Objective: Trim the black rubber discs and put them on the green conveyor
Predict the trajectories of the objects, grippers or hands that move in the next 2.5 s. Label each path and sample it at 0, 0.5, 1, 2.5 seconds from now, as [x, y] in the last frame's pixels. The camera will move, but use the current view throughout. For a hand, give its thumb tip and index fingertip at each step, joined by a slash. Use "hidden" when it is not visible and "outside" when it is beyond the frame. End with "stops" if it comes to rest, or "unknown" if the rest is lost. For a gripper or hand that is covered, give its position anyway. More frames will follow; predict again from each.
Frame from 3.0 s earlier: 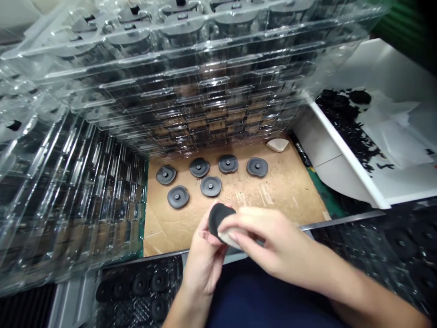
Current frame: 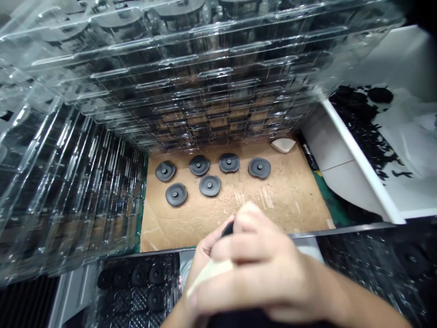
black rubber disc: hidden [217, 221] [219, 219] [225, 241]
cream triangular sponge: [212, 272] [247, 201] [240, 207] [259, 203]
right hand: [226, 271]/[203, 285] [249, 198]/[238, 196] [241, 203]/[229, 192] [260, 208]/[254, 197]

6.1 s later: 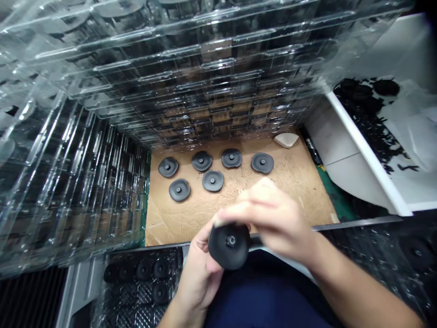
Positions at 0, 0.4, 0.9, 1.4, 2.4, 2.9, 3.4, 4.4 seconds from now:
black rubber disc: [229, 243] [227, 229] [227, 228] [230, 247] [230, 261] [229, 270] [230, 214] hidden
cream triangular sponge: [218, 221] [249, 210] [220, 196] [214, 208] [201, 234] [211, 233] [265, 214] [224, 217]
left hand: [218, 252]/[225, 210] [221, 241]/[220, 203] [234, 234]/[231, 197] [222, 233]/[233, 211] unknown
right hand: [242, 220]/[218, 229] [253, 209]/[244, 205] [240, 216]/[218, 202] [233, 228]/[210, 236] [237, 241]/[212, 246] [234, 230]/[211, 232] [268, 207]/[257, 200] [241, 230]/[219, 232]

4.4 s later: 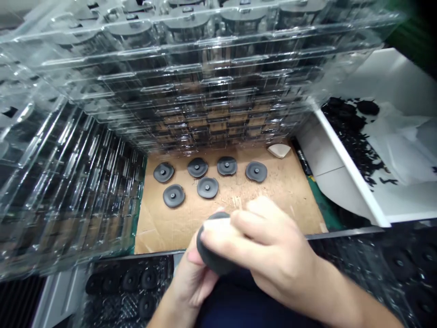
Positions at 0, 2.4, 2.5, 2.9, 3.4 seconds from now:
black rubber disc: hidden [213, 255] [214, 227] [214, 250] [218, 245]
cream triangular sponge: [217, 225] [204, 231] [216, 226] [252, 210] [247, 208]
right hand: [232, 238]/[212, 240] [214, 241]/[196, 233] [216, 252]/[195, 243] [258, 213]/[245, 206] [259, 214]/[246, 214]

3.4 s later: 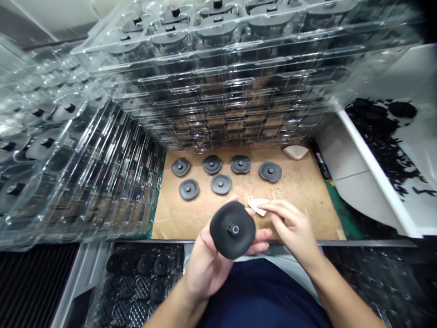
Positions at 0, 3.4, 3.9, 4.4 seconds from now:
black rubber disc: hidden outside [257, 216] hidden
right hand: [271, 211]/[258, 210] outside [279, 228]/[256, 209] [255, 224]/[254, 208]

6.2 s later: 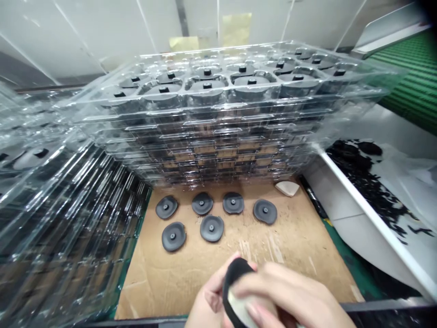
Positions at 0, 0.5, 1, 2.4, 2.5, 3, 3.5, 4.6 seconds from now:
black rubber disc: [236, 282] [255, 299] [245, 299] [228, 260] [225, 295] [228, 286] [223, 273] [224, 290]
cream triangular sponge: hidden hidden [254, 246] [238, 315] [237, 322] [242, 315] [253, 280] [259, 267]
left hand: [247, 304]/[244, 261] [243, 300]/[247, 265] [223, 280]/[242, 267] [231, 295]/[225, 247] [226, 303]/[224, 254] [224, 295]/[218, 244] [223, 273]/[213, 239] [202, 292]/[211, 243]

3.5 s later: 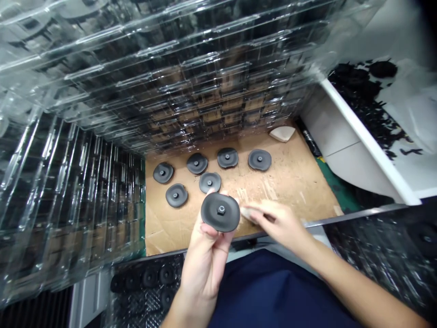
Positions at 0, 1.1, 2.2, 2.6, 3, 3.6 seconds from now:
black rubber disc: [221, 211] [222, 223] [224, 236] [227, 233] [233, 244] [234, 239]
cream triangular sponge: [249, 214] [254, 204] [252, 238] [245, 210] [249, 219] [249, 207]
left hand: [219, 211]/[209, 189] [199, 225]/[208, 192] [208, 236]/[219, 206] [212, 239]/[219, 206] [210, 244]/[231, 207] [226, 243]/[232, 201]
right hand: [252, 211]/[243, 208] [257, 198]/[246, 193] [264, 239]/[235, 238] [271, 232]/[239, 240] [270, 228]/[243, 237] [277, 228]/[247, 235]

